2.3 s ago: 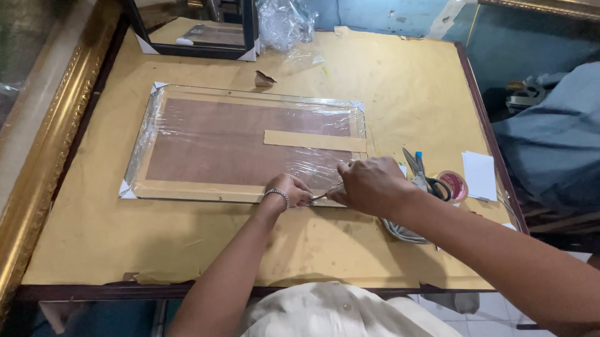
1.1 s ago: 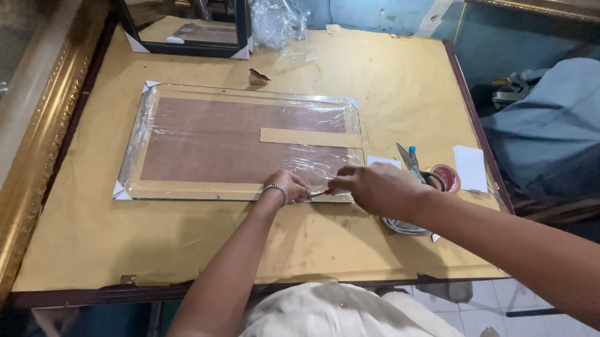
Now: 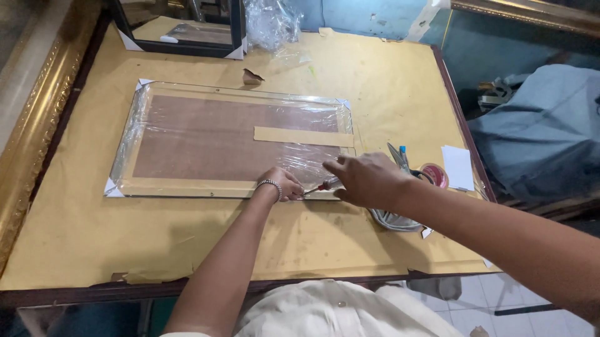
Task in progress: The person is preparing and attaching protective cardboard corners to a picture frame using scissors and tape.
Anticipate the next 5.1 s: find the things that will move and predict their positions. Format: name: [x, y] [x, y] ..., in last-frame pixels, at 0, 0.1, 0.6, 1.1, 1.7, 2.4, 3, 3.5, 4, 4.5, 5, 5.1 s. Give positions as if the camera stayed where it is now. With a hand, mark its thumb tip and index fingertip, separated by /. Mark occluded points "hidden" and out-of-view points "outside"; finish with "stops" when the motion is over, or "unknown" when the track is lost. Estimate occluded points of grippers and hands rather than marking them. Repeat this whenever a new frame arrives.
screwdriver with clear and red handle: [325, 185] [324, 187] [323, 184] [320, 185] [316, 184] [319, 181] [313, 185] [316, 183] [314, 186] [317, 185] [322, 183] [321, 182]
left hand: [301, 194]/[301, 187] [302, 194]/[301, 187] [300, 195]/[301, 187] [302, 195]/[302, 187] [302, 195]/[302, 186] [300, 194]/[300, 187] [302, 216]/[300, 193] [306, 205]/[299, 191] [307, 200]/[300, 192] [313, 205]/[293, 174] stops
right hand: [337, 189]/[333, 171] [348, 189]/[327, 185] [337, 187]/[326, 172] [324, 184]/[330, 176] [316, 178]/[327, 176] [330, 178]/[318, 168] [322, 179]/[322, 187] [324, 180]/[321, 173] [312, 176]/[327, 177] [326, 176]/[326, 185] [332, 178]/[327, 172] [341, 177]/[323, 172]

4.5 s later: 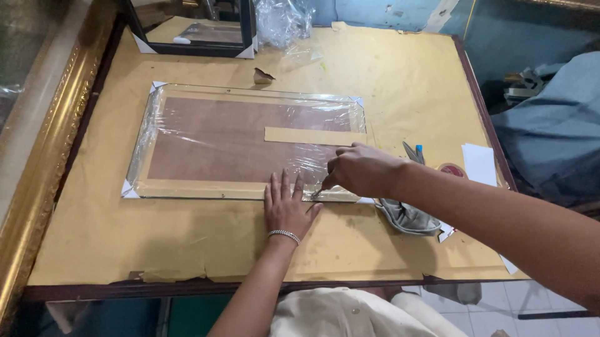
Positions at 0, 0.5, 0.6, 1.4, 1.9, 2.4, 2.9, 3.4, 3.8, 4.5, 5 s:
right hand: [333, 178]/[333, 187] [339, 180]/[334, 173] [348, 180]/[330, 174] [339, 183]/[334, 184] [344, 187]/[334, 191] [351, 188]/[339, 175] [334, 179]/[340, 178] [332, 175]/[336, 175] [335, 190]/[335, 194] stops

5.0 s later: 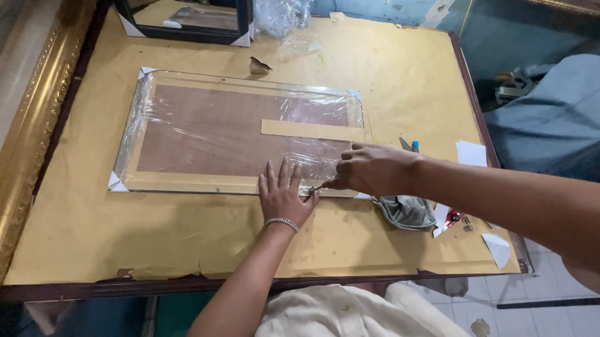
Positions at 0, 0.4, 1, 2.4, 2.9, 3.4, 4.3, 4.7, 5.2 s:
right hand: [342, 183]/[336, 185] [341, 179]/[330, 170] [335, 182]/[329, 166] [348, 182]/[335, 168] [327, 175]/[330, 172] [333, 184]/[326, 186] [330, 180]/[330, 178] [329, 185]/[321, 185] [335, 175]/[330, 181]

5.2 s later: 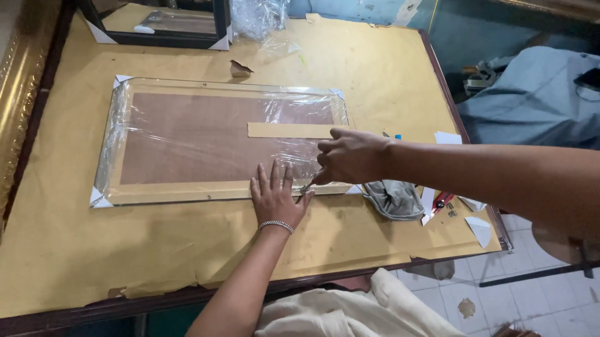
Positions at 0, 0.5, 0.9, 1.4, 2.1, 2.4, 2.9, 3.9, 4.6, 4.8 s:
screwdriver with clear and red handle: [314, 181] [317, 177] [308, 182] [311, 181] [334, 175] [375, 124] [377, 159] stops
left hand: [311, 194]/[290, 166] [309, 196]/[291, 165] [310, 197]/[290, 166] [313, 196]/[290, 166] [310, 197]/[301, 173] [303, 192]/[305, 186] [307, 188]/[308, 185] [311, 213]/[303, 183] [288, 196]/[279, 196] [285, 193]/[278, 195]
right hand: [326, 171]/[321, 177] [319, 175]/[318, 162] [316, 180]/[312, 181] [322, 171]/[313, 179] [346, 165]/[340, 161] [387, 133]/[385, 127] [375, 178]/[383, 164] [326, 207]/[318, 184] [348, 131]/[354, 124] [351, 123]/[352, 128]

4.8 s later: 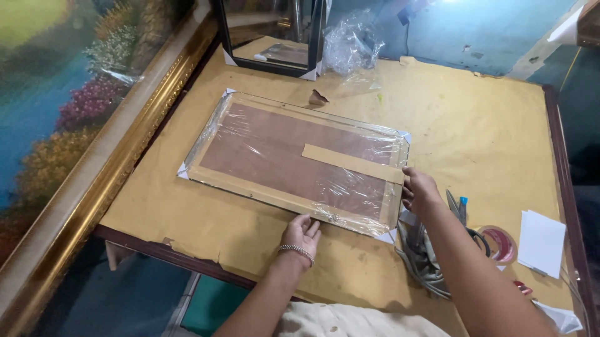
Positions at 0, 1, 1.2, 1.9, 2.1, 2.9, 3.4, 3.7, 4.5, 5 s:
plastic-wrapped picture frame: [300, 159] [413, 172] [438, 170] [389, 153] [348, 152] [338, 148] stops
left hand: [311, 213]/[309, 214] [382, 213]/[380, 212] [384, 182]/[376, 180] [326, 143]/[330, 143] [263, 145]/[267, 151] [311, 232]/[318, 210] [341, 245]/[349, 221] [352, 243]/[355, 225] [508, 304]/[516, 305] [517, 294]/[522, 296]
right hand: [402, 168]/[405, 173] [536, 224]/[524, 214] [521, 249]/[510, 224] [379, 221]/[391, 217] [312, 230]/[312, 236] [334, 243]/[342, 226] [353, 221]/[367, 203] [407, 248]/[401, 249] [525, 319]/[531, 316] [525, 320]/[533, 317]

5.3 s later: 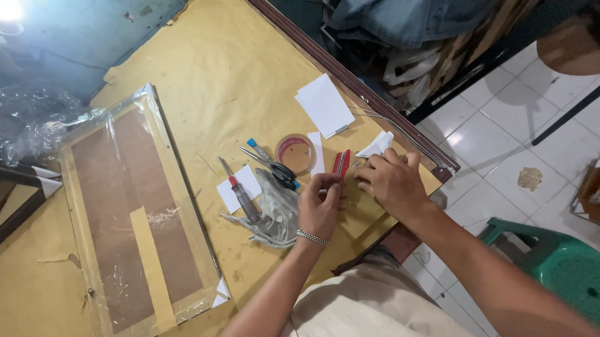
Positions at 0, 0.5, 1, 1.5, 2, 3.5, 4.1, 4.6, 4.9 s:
screwdriver with clear and red handle: [237, 188] [237, 188] [237, 188] [237, 188] [237, 188] [122, 277] [233, 234] [217, 221] [202, 226]
small metal hanger: [359, 182] [341, 186] [302, 208] [221, 256] [187, 269] [149, 300] [165, 272] [202, 219] [207, 220]
left hand: [337, 185]/[341, 179] [330, 188]/[331, 187] [301, 211]/[298, 205] [216, 263]/[213, 259] [181, 278]/[178, 273] [139, 304]/[140, 305] [159, 275]/[158, 274] [196, 227]/[196, 220] [199, 226]/[199, 219]
right hand: [356, 184]/[360, 175] [349, 184]/[347, 182] [342, 187]/[346, 185] [219, 264]/[212, 255] [183, 287]/[180, 274] [120, 298]/[122, 280] [229, 260]/[233, 245] [205, 243]/[199, 224] [191, 248]/[177, 233]

